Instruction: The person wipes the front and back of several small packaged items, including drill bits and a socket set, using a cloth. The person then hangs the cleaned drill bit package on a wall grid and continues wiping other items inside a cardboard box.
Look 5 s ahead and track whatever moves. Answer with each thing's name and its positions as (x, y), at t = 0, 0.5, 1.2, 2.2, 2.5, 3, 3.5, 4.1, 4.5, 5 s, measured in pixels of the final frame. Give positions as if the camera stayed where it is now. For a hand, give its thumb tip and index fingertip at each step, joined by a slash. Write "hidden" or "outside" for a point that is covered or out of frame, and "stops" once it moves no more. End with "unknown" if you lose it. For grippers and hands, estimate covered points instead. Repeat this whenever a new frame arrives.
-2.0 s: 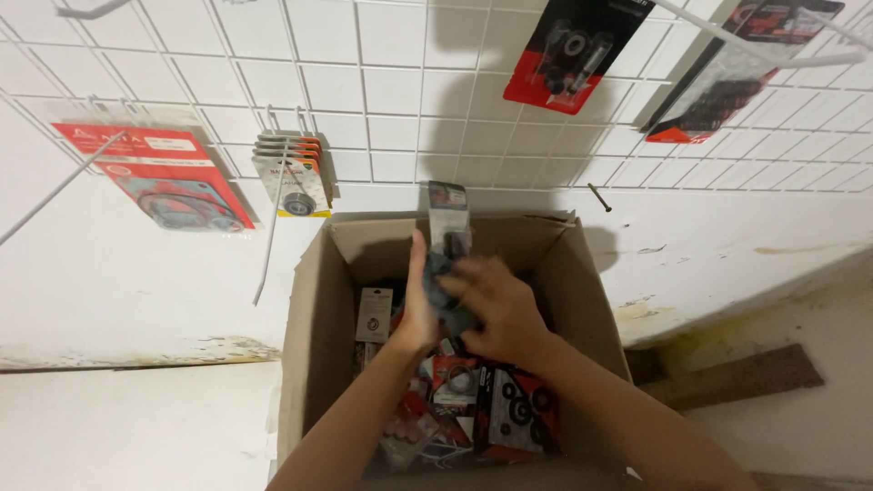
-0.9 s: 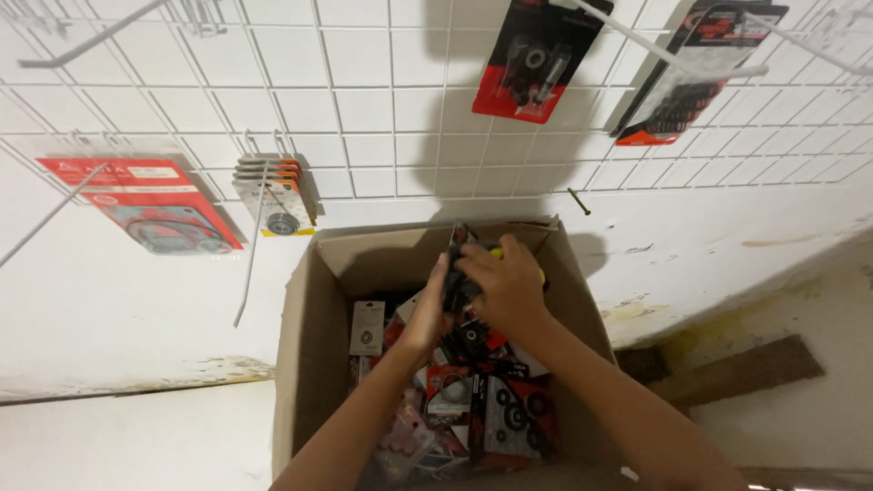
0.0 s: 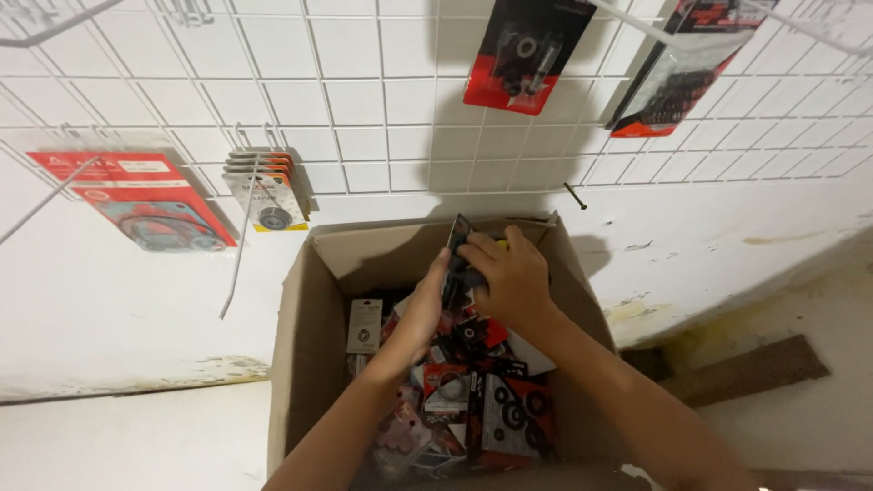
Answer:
drill bit package with white back: (456, 267) (458, 278) (459, 258) (422, 241) (421, 238) (435, 240) (444, 245) (463, 267) (465, 285) (460, 281)
dark gray cloth with yellow patch: (469, 270) (468, 249) (494, 240) (466, 293) (454, 316) (452, 292) (450, 280) (473, 262) (460, 267) (473, 246)
left hand: (450, 239)/(443, 253) (459, 237)/(452, 257) (450, 231)/(442, 234) (390, 229)/(431, 221) (381, 229)/(437, 217) (401, 229)/(453, 222) (403, 222)/(464, 239) (440, 249)/(453, 258) (449, 270)/(472, 282) (445, 235)/(453, 233)
right hand: (483, 273)/(462, 246) (492, 276)/(468, 237) (511, 253)/(483, 220) (478, 302)/(464, 277) (463, 311)/(445, 289) (469, 311)/(438, 284) (460, 289)/(437, 266) (486, 280)/(465, 240) (475, 281)/(452, 248) (482, 257)/(471, 228)

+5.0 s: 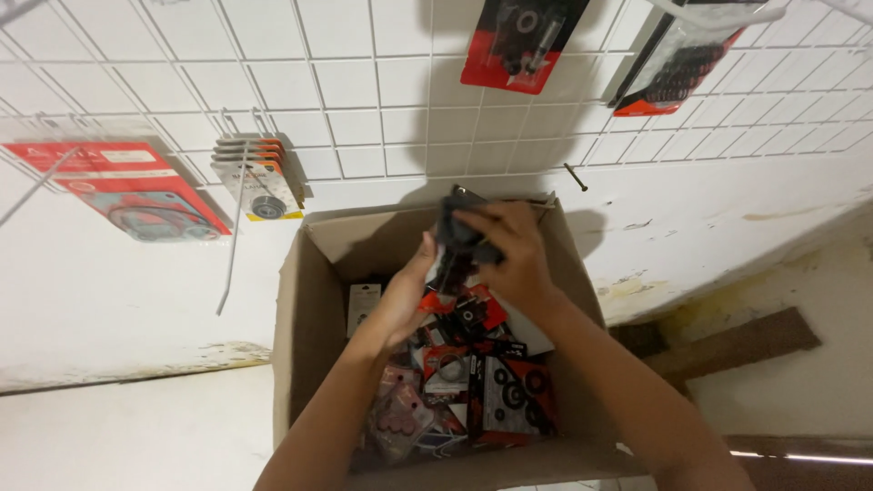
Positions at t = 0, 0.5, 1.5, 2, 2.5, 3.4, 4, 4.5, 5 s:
drill bit package with white back: (452, 266) (453, 244) (459, 269) (457, 244) (451, 242) (455, 268) (431, 232) (404, 227) (416, 222)
dark gray cloth with yellow patch: (464, 230) (489, 235) (469, 231) (495, 210) (480, 217) (453, 230) (469, 222) (441, 276) (441, 259)
left hand: (434, 219)/(444, 217) (430, 219)/(440, 211) (440, 243)/(448, 240) (423, 223)/(428, 221) (418, 218)/(429, 215) (456, 240)/(456, 232) (388, 218)/(443, 217) (394, 223)/(390, 200) (395, 240)/(414, 196)
right hand: (474, 241)/(462, 211) (498, 239)/(480, 227) (481, 240)/(461, 215) (506, 222)/(489, 194) (488, 232)/(475, 197) (465, 241)/(438, 218) (481, 238)/(459, 204) (439, 293)/(439, 279) (434, 277)/(445, 244)

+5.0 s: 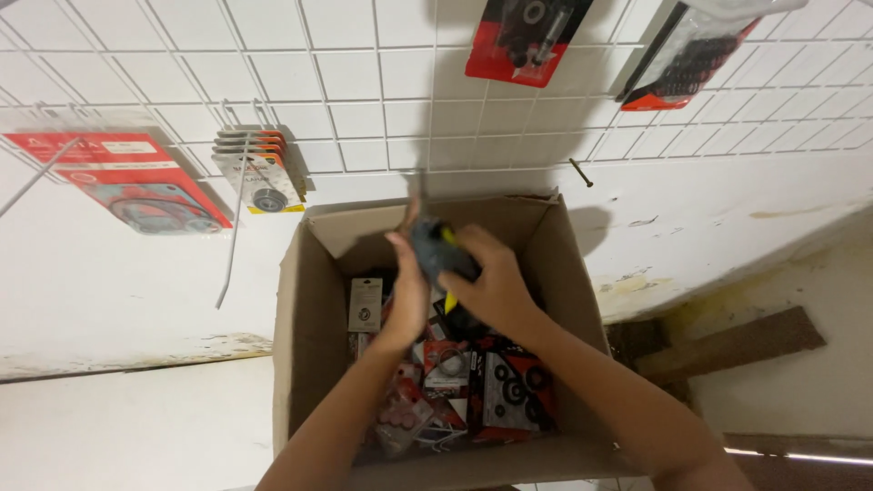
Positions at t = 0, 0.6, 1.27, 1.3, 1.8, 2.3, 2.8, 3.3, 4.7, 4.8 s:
drill bit package with white back: (416, 218) (446, 229) (459, 268) (459, 265) (453, 231) (432, 235) (433, 246) (438, 248) (435, 259) (430, 248)
dark gray cloth with yellow patch: (442, 255) (484, 222) (457, 231) (460, 227) (501, 231) (410, 302) (421, 312) (427, 271) (469, 221) (433, 279)
left hand: (394, 237)/(414, 192) (425, 220)/(428, 202) (443, 239)/(447, 218) (443, 238)/(450, 216) (416, 221)/(405, 202) (398, 233)/(398, 217) (392, 226)/(395, 214) (392, 223)/(395, 215) (401, 227)/(407, 223) (400, 224)/(406, 220)
right hand: (435, 274)/(446, 240) (489, 230)/(479, 203) (462, 240)/(451, 213) (463, 238)/(451, 212) (468, 217)/(479, 216) (420, 339)/(398, 280) (432, 333)/(415, 305) (445, 298)/(437, 277) (478, 257)/(470, 206) (449, 291)/(425, 271)

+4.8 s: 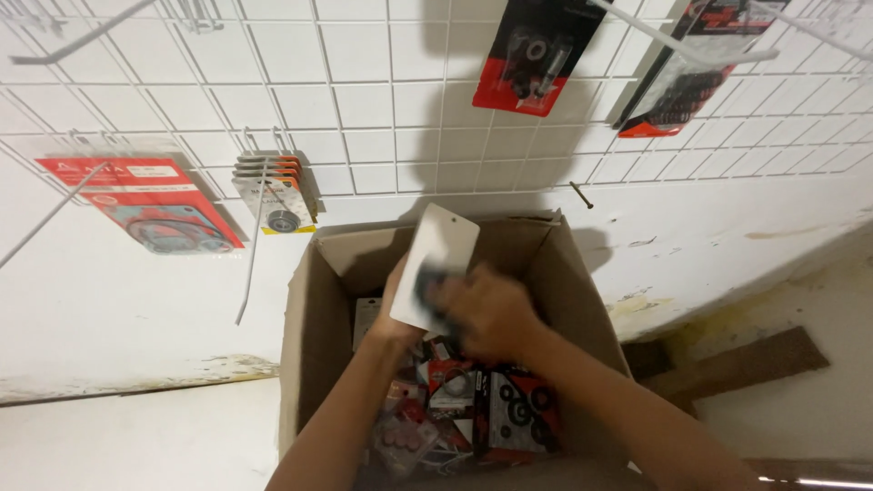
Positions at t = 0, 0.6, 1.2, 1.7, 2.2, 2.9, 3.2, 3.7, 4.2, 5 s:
drill bit package with white back: (434, 266) (427, 265) (446, 283) (448, 291) (455, 295) (455, 273) (455, 266) (452, 269) (447, 276) (447, 274)
dark gray cloth with yellow patch: (438, 296) (442, 320) (477, 238) (455, 271) (464, 266) (440, 305) (435, 307) (434, 315) (430, 340) (466, 268)
left hand: (405, 243)/(410, 240) (402, 242)/(409, 242) (409, 247)/(416, 248) (416, 251)/(423, 253) (425, 258)/(432, 260) (425, 252)/(435, 254) stops
right hand: (453, 307)/(431, 288) (456, 326)/(440, 308) (480, 264)/(475, 224) (457, 300)/(457, 278) (465, 296)/(461, 254) (456, 317)/(431, 297) (453, 324)/(435, 298) (453, 331)/(430, 304) (447, 350)/(413, 338) (463, 299)/(465, 265)

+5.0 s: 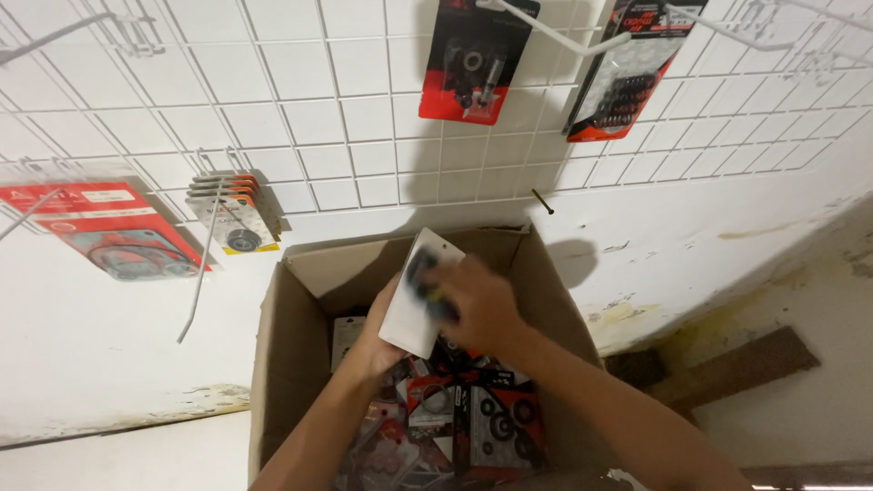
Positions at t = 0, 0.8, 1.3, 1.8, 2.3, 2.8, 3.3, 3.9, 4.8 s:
drill bit package with white back: (417, 293) (430, 297) (428, 298) (425, 303) (435, 285) (433, 290) (428, 286) (430, 299) (427, 301)
dark gray cloth with yellow patch: (430, 285) (449, 253) (446, 263) (429, 290) (402, 335) (406, 342) (408, 313) (444, 257) (443, 262)
left hand: (391, 268)/(406, 277) (389, 273)/(405, 284) (396, 271)/(411, 284) (398, 269)/(414, 282) (398, 272)/(414, 285) (396, 273)/(413, 288) (396, 273)/(413, 290) (400, 273)/(416, 290) (402, 276)/(418, 294)
right hand: (428, 316)/(429, 282) (440, 281)/(446, 239) (442, 296)/(441, 256) (425, 323)/(439, 302) (406, 361)/(396, 326) (421, 352)/(400, 339) (420, 328)/(394, 300) (441, 286)/(441, 248) (445, 293)/(441, 249)

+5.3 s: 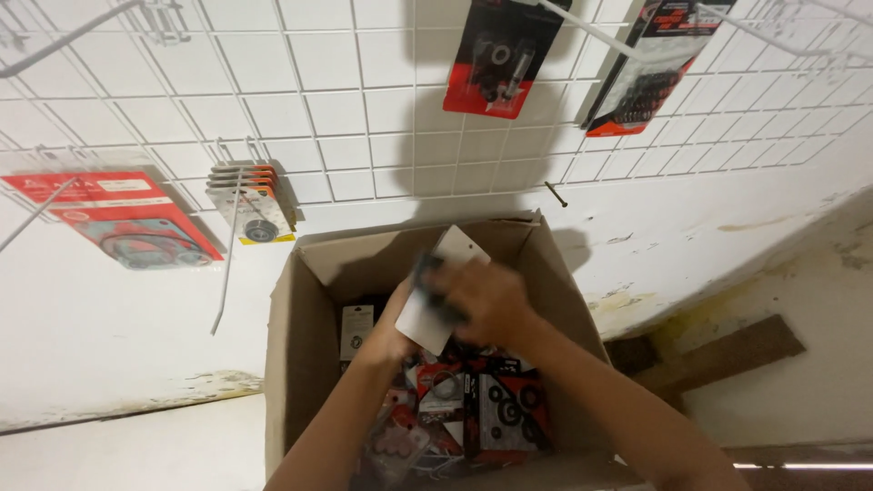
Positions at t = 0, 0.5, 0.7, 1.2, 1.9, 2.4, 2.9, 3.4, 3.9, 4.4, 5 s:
dark gray cloth with yellow patch: (435, 286) (413, 321) (439, 280) (460, 250) (412, 338) (425, 307) (456, 259) (459, 256) (434, 289) (414, 330) (441, 272)
left hand: (415, 262)/(430, 281) (416, 262)/(431, 281) (413, 263)/(429, 283) (413, 264)/(428, 284) (440, 297)/(446, 262) (423, 263)/(438, 266) (424, 271)/(432, 280) (427, 273)/(433, 281) (425, 270)/(431, 277) stops
right hand: (437, 316)/(442, 290) (417, 344)/(404, 307) (440, 309)/(443, 283) (457, 281)/(458, 237) (425, 348)/(404, 337) (435, 319)/(415, 296) (454, 288)/(456, 249) (456, 281)/(458, 250) (436, 324)/(444, 303) (434, 352)/(409, 324) (437, 302)/(446, 283)

